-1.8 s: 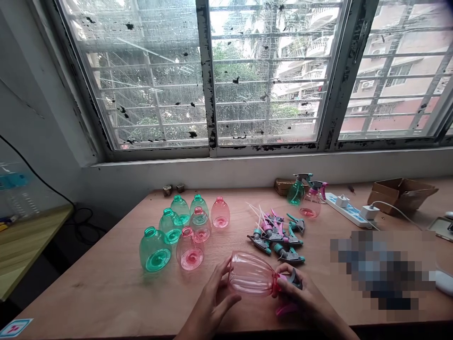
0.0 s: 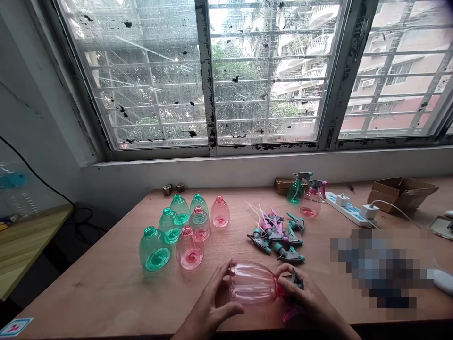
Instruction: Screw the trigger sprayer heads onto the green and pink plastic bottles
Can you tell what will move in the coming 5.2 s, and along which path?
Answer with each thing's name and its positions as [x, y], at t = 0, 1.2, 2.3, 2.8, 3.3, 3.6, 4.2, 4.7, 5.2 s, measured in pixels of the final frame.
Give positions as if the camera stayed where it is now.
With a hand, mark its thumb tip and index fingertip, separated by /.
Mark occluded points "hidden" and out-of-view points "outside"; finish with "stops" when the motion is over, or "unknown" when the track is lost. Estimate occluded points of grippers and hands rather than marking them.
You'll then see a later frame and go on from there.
pink spray bottle with grey and pink trigger head: [259, 284] [261, 286] [303, 207] [287, 200] [283, 202] [279, 200] stops
pink translucent plastic bottle: [190, 249] [190, 249] [190, 249] [190, 249] [190, 249] [190, 249] [190, 249] [201, 257] [219, 264]
grey and pink trigger sprayer head: hidden hidden hidden hidden hidden hidden hidden [290, 234] [293, 252]
left hand: [243, 310]/[235, 260] [247, 315]/[236, 262] [245, 311]/[230, 258] [243, 311]/[233, 263] [243, 311]/[234, 262] [243, 310]/[233, 262] [193, 262]/[172, 241] [207, 265]/[195, 244] [217, 279]/[212, 249]
right hand: [280, 278]/[278, 280] [280, 274]/[279, 278] [321, 213]/[326, 205] [287, 182]/[292, 180] [293, 190]/[299, 181] [287, 186]/[290, 179] [272, 227]/[276, 211] [286, 236]/[282, 230] [303, 251]/[292, 262]

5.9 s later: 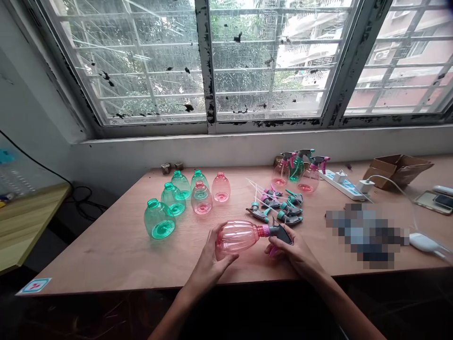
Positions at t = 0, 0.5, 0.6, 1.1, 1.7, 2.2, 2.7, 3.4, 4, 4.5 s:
pink translucent plastic bottle: [238, 237] [237, 238] [238, 239] [240, 244] [242, 243] [242, 241] [244, 241] stops
grey and pink trigger sprayer head: [278, 234] [277, 238] [278, 239] [279, 245] [280, 246] [280, 243] [282, 244] [282, 243] stops
left hand: [235, 252]/[228, 223] [236, 251]/[220, 220] [232, 246]/[222, 221] [239, 264]/[221, 222] [236, 252]/[222, 223] [233, 248]/[224, 224] [237, 252]/[229, 225] [242, 268]/[224, 223] [238, 263]/[224, 222] [236, 260]/[224, 224]
right hand: [270, 237]/[271, 233] [270, 240]/[270, 233] [270, 240]/[268, 232] [266, 247]/[267, 239] [266, 248]/[267, 242] [267, 245]/[267, 240] [269, 245]/[269, 244] [270, 243]/[270, 241] [271, 243]/[270, 237] [273, 242]/[272, 237]

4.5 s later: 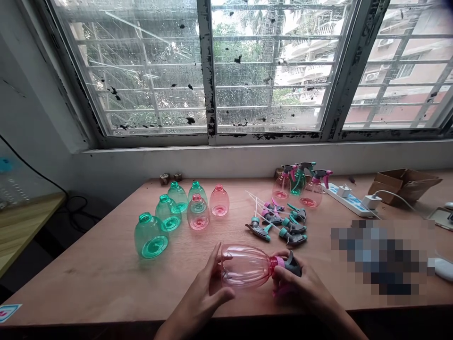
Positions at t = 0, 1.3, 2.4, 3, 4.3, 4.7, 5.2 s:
left hand: [234, 289]/[221, 243] [234, 291]/[222, 245] [237, 300]/[222, 244] [237, 298]/[222, 245] [235, 297]/[221, 245] [236, 298]/[223, 245] [235, 294]/[220, 242]

